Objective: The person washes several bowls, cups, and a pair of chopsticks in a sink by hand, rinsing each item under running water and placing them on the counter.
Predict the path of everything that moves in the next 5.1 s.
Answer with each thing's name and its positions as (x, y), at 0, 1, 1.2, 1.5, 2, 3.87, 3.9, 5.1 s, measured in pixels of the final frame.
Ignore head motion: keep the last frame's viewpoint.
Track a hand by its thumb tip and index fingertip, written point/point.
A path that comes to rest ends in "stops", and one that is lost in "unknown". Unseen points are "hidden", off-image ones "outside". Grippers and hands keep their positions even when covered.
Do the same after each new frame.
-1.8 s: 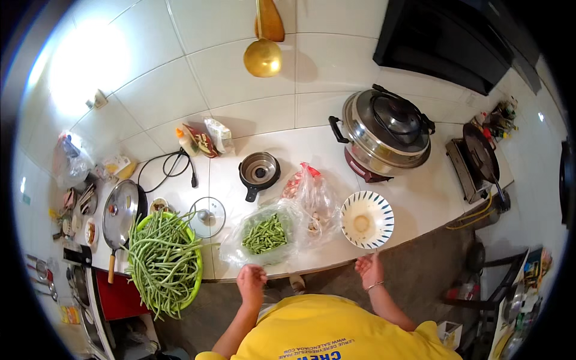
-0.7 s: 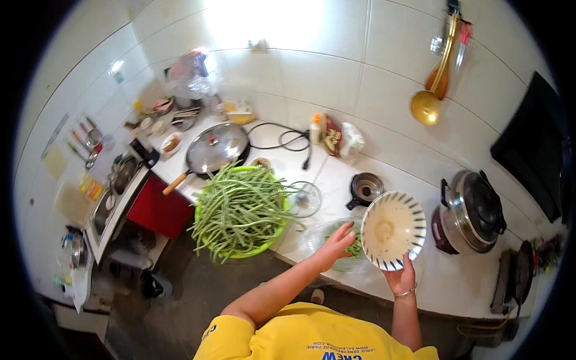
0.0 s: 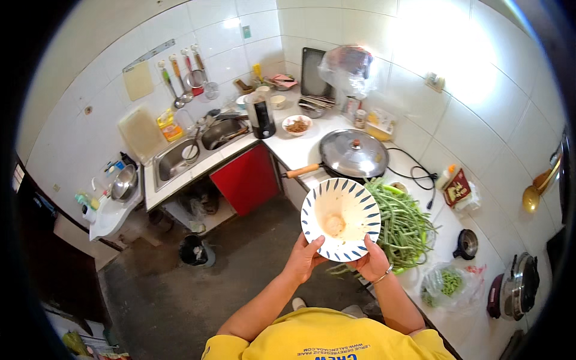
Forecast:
white bowl with blue striped rim: (340, 219) (222, 160) (204, 168) (180, 168) (150, 178) (144, 180) stops
left hand: (322, 237)/(319, 229) (215, 177)/(217, 173) (200, 184)/(202, 182) (179, 183)/(181, 182) (152, 189)/(153, 189) (170, 153)/(179, 149) (169, 153)/(178, 149) (192, 153)/(193, 157)
right hand: (368, 236)/(353, 233) (241, 163)/(239, 167) (220, 167)/(220, 173) (193, 164)/(195, 169) (181, 159)/(183, 164) (189, 140)/(188, 144) (189, 141)/(188, 145) (200, 146)/(202, 145)

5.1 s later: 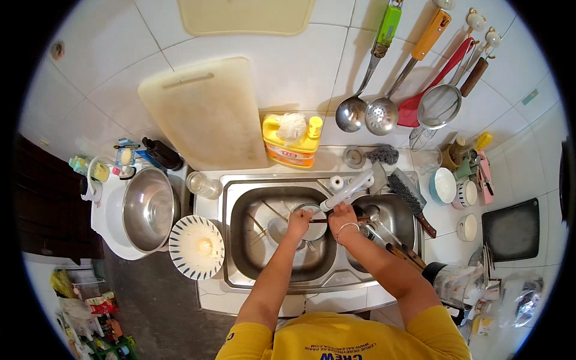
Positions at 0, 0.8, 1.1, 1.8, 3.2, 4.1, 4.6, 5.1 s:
colorful floral bowl with white interior: (311, 223) (311, 223) (311, 223) (309, 222) (314, 209) (308, 219) stops
translucent white plastic bowl: (278, 230) (281, 233) (271, 239) (272, 217) (266, 220) stops
dark brown chopsticks: (326, 220) (296, 237) (283, 253) (283, 253) (283, 253) (283, 253) (287, 256) (285, 248)
left hand: (309, 210)/(307, 219) (281, 241)/(273, 242) (262, 251)/(256, 244) (265, 234)/(260, 223) (266, 236)/(262, 227) (272, 239)/(267, 238) (279, 244)/(263, 240) (283, 242)/(277, 243)
right hand: (335, 223)/(337, 218) (309, 250)/(306, 247) (312, 239)/(313, 239) (320, 231)/(325, 223) (329, 219)/(337, 205) (316, 229)/(326, 217) (317, 246)/(318, 243) (319, 225)/(321, 220)

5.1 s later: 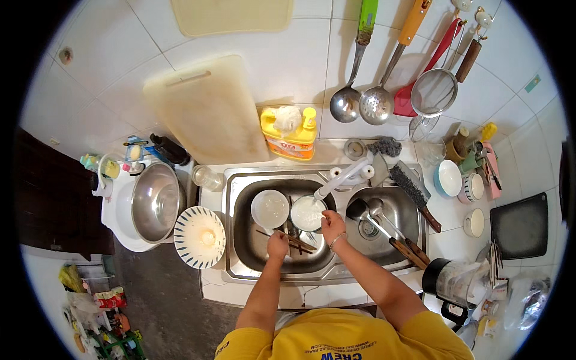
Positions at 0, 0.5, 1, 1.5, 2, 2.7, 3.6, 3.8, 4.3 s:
gray dishcloth: (379, 171) (379, 171) (379, 171) (379, 171) (379, 171) (379, 171) (318, 218) (309, 215) (306, 212)
left hand: (288, 235)/(283, 236) (303, 215)/(302, 212) (312, 203)/(313, 209) (294, 203)/(314, 204) (293, 211)/(319, 208) (319, 202)/(321, 208) (304, 215)/(306, 216) (299, 217)/(299, 218) (297, 209)/(296, 206)
right hand: (324, 218)/(325, 214) (328, 213)/(320, 213) (325, 204)/(317, 205) (320, 204)/(312, 202) (315, 205)/(307, 209) (354, 197)/(354, 195) (323, 212)/(326, 213) (319, 211)/(324, 212) (311, 215)/(309, 197)

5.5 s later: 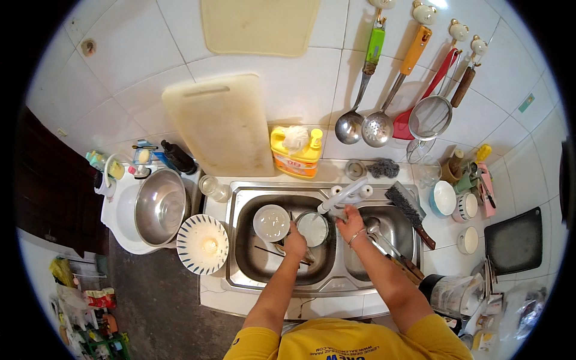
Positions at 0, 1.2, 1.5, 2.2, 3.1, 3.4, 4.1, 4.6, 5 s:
gray dishcloth: (339, 213) (335, 202) (310, 240) (304, 241) (306, 242) (310, 240) (331, 216) (320, 215) (309, 216)
left hand: (298, 237)/(290, 225) (301, 235)/(301, 233) (300, 231)/(301, 230) (295, 232)/(294, 232) (299, 229)/(295, 225) (299, 228)/(298, 227) (298, 229)/(303, 221) stops
right hand: (340, 218)/(344, 207) (333, 203)/(332, 192) (312, 245)/(307, 234) (318, 255)/(309, 248) (310, 252)/(305, 243) (320, 252)/(315, 244) (330, 209)/(325, 212) (312, 217)/(310, 210) (309, 229)/(307, 216)

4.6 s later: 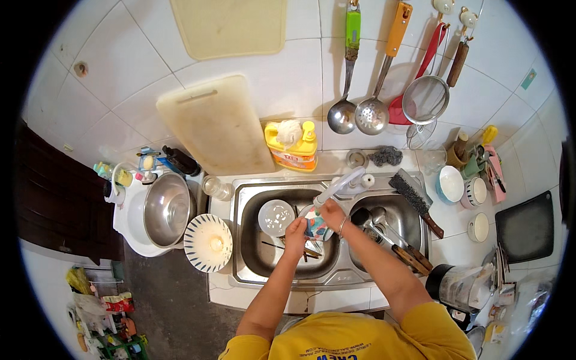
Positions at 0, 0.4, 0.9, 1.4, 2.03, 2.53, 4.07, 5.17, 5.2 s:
colorful floral bowl with white interior: (315, 224) (310, 228) (308, 228) (312, 218) (317, 218) (309, 220) (325, 215) (313, 220) (313, 220)
gray dishcloth: (321, 208) (309, 210) (315, 211) (335, 218) (335, 207) (312, 201) hidden (314, 198) (310, 198)
left hand: (304, 219)/(310, 219) (301, 220)/(306, 219) (293, 231)/(299, 225) (293, 222)/(301, 210) (300, 215)/(309, 210) (296, 219)/(301, 220) (305, 209)/(313, 204) (299, 218)/(305, 218) (300, 217)/(306, 218)
right hand: (314, 210)/(312, 203) (311, 222)/(309, 210) (317, 209)/(309, 208) (335, 208)/(320, 209) (329, 198)/(327, 203) (311, 211)/(309, 202) (343, 204)/(334, 207) (310, 207)/(306, 198) (311, 207)/(308, 197)

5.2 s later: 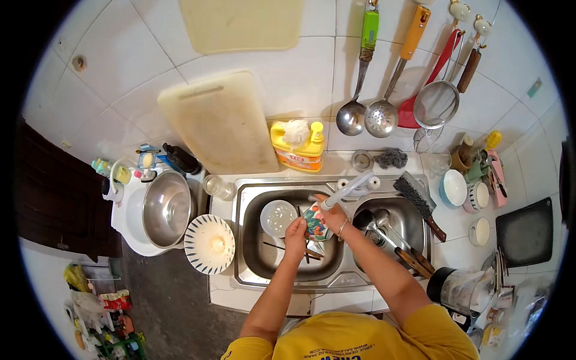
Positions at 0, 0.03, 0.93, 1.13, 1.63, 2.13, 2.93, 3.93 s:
gray dishcloth: (318, 200) (314, 200) (334, 211) (326, 202) (334, 220) (324, 227) (308, 238) hidden
right hand: (313, 209)/(310, 200) (315, 209)/(312, 199) (320, 228)/(322, 213) (323, 211)/(320, 206) (330, 205)/(322, 206) (340, 205)/(329, 204) (310, 248)/(308, 241) (331, 203)/(324, 208)

